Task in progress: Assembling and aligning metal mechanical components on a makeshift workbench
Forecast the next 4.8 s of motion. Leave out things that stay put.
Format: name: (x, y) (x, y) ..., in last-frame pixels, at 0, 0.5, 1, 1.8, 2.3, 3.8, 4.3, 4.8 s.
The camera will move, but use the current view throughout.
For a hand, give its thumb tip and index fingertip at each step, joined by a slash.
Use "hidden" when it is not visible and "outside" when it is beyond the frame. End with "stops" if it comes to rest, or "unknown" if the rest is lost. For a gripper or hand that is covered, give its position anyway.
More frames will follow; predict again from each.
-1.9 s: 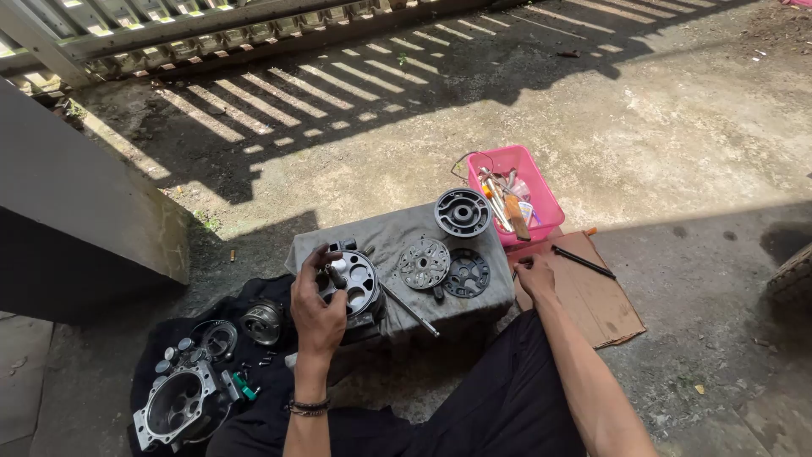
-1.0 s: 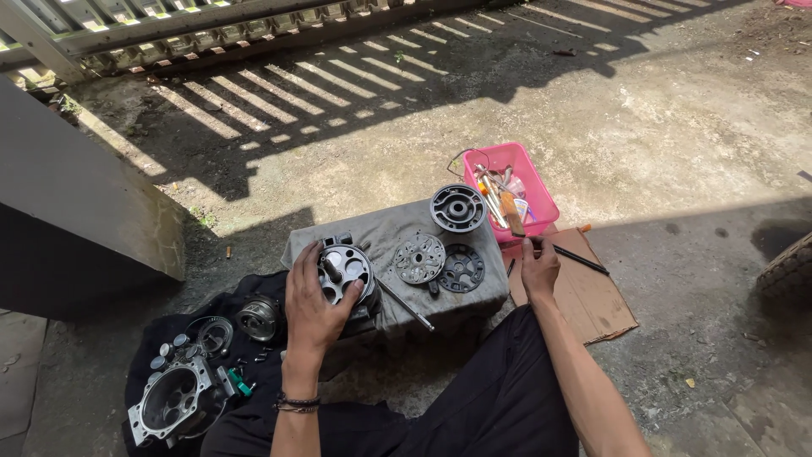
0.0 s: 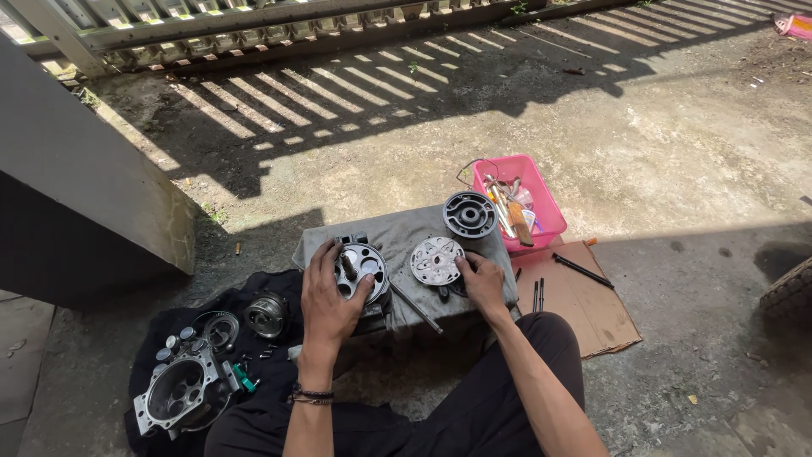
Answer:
thin slotted metal valve disc: (436, 259) (445, 266) (450, 264) (440, 296) (423, 337) (342, 403) (349, 407) (362, 393)
silver perforated round plate: (435, 263) (439, 271) (426, 276) stops
grey cloth: (402, 270) (402, 270) (402, 270) (402, 270) (399, 279) (390, 301) stops
left hand: (373, 276)/(342, 245) (370, 273)/(342, 245) (370, 275)/(341, 245) (318, 351)/(287, 326) (315, 355)/(302, 365) (322, 396)/(353, 369) (309, 399)/(344, 370) (337, 397)/(366, 369)
right hand: (459, 258)/(457, 258) (469, 261)/(468, 257) (476, 259)/(471, 268) (473, 288)/(475, 280) (454, 341)/(460, 315) (376, 420)/(350, 388) (390, 423)/(366, 387) (393, 403)/(381, 361)

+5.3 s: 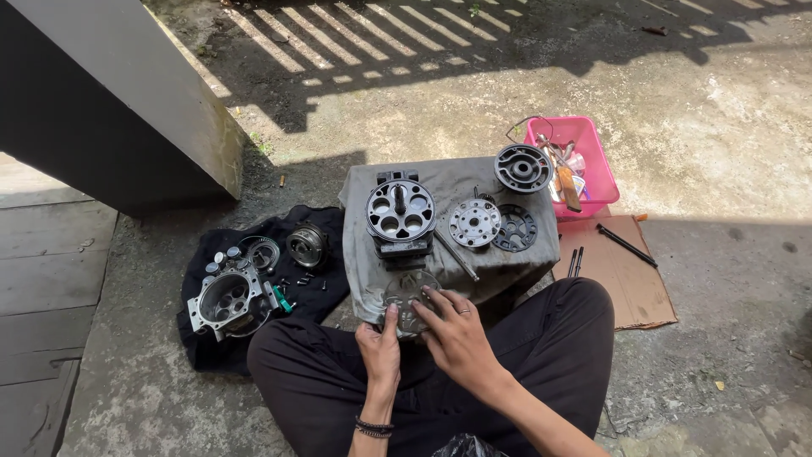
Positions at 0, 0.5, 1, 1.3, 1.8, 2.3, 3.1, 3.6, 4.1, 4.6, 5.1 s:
thin slotted metal valve disc: (414, 302) (418, 310) (421, 308) (421, 311) (427, 302) (426, 308) (424, 315) (422, 321) (422, 317) (421, 306) (420, 306)
left hand: (394, 308)/(398, 312) (390, 309)/(400, 294) (387, 309)/(408, 294) (383, 307)/(404, 295) (385, 309)/(405, 294) (406, 314)/(409, 304) (407, 310)/(399, 294) (406, 311)/(401, 299) (409, 314)/(407, 300) (422, 328)/(415, 302) (417, 326)/(406, 305)
right hand: (425, 335)/(416, 302) (426, 308)/(426, 313) (431, 302)/(429, 310) (430, 305)/(428, 310) (435, 296)/(429, 295) (434, 305)/(430, 304) (431, 313)/(426, 311) (429, 318)/(426, 316) (429, 312)/(426, 311) (430, 300)/(430, 300) (428, 307)/(431, 316)

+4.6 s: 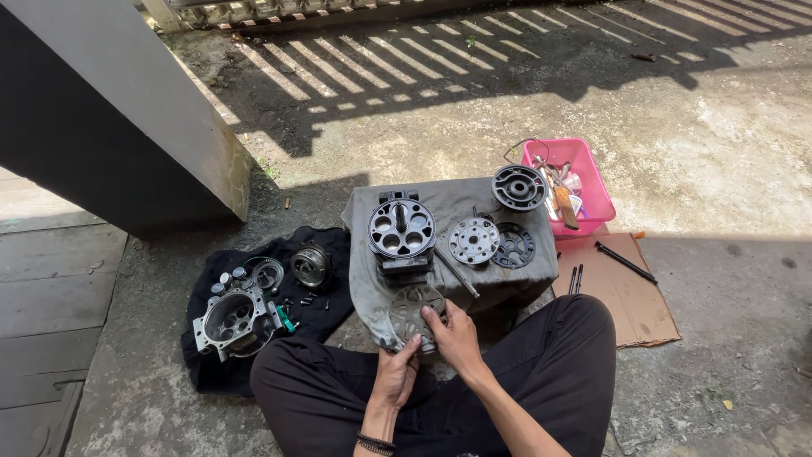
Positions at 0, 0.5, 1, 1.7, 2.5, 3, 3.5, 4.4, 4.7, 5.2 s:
thin slotted metal valve disc: (417, 319) (417, 319) (420, 322) (407, 335) (413, 322) (424, 326) (417, 349) (422, 337) (422, 336) (422, 324)
left hand: (419, 341)/(412, 315) (414, 338)/(404, 318) (403, 329)/(391, 312) (392, 331)/(407, 321) (398, 335)/(412, 324) (401, 348)/(389, 326) (387, 336)/(404, 330) (405, 328)/(394, 314) (402, 325)/(401, 313) (402, 321)/(401, 307)
right hand: (426, 312)/(427, 313) (424, 319)/(428, 329) (429, 318)/(432, 328) (414, 335)/(427, 352) (420, 321)/(431, 337) (432, 327)/(443, 344) (422, 347)/(447, 355) (427, 335)/(435, 335) (427, 335)/(432, 334) (425, 313)/(428, 310)

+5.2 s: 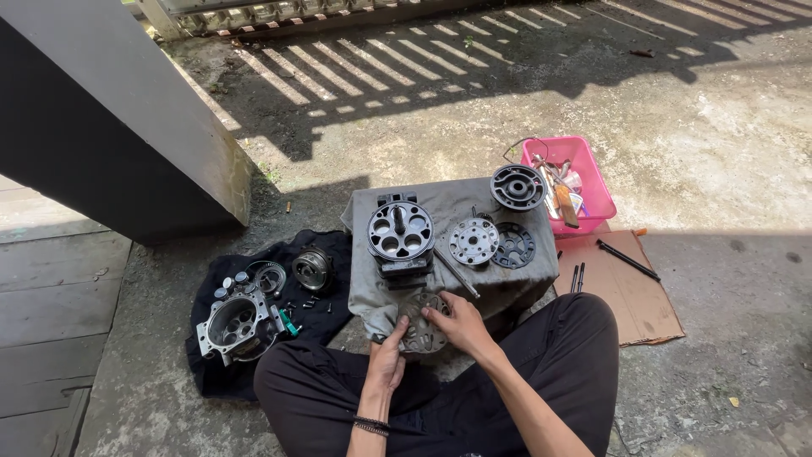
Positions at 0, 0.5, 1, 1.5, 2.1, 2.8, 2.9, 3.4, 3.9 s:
left hand: (404, 320)/(403, 306) (387, 318)/(405, 312) (404, 324)/(389, 311) (420, 338)/(408, 316) (404, 328)/(407, 315) (401, 326)/(400, 313) (402, 328)/(411, 317) (398, 330)/(407, 317) (395, 329)/(412, 316)
right hand: (426, 312)/(430, 309) (428, 314)/(425, 301) (436, 334)/(436, 300) (433, 315)/(435, 321) (432, 322)/(433, 323) (433, 316)/(440, 322) (434, 314)/(439, 317) (438, 315)/(442, 318) (433, 317)/(445, 328)

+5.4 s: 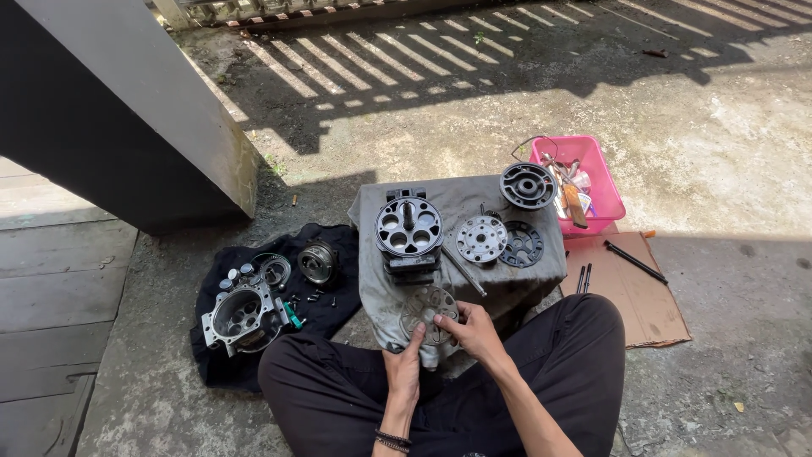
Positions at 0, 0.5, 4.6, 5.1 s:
thin slotted metal valve disc: (429, 316) (435, 315) hidden (417, 303)

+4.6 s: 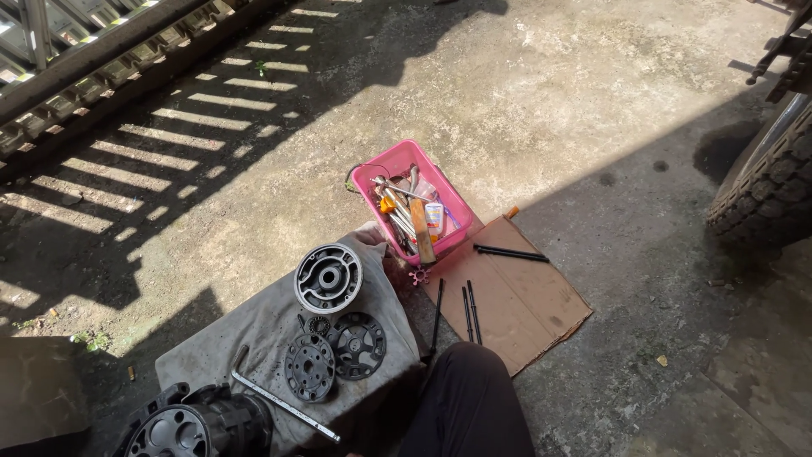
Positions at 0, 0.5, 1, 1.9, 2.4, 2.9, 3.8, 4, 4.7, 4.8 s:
grey cloth: hidden hidden (316, 400) (297, 405) (294, 410) (310, 407) outside (301, 445) outside outside

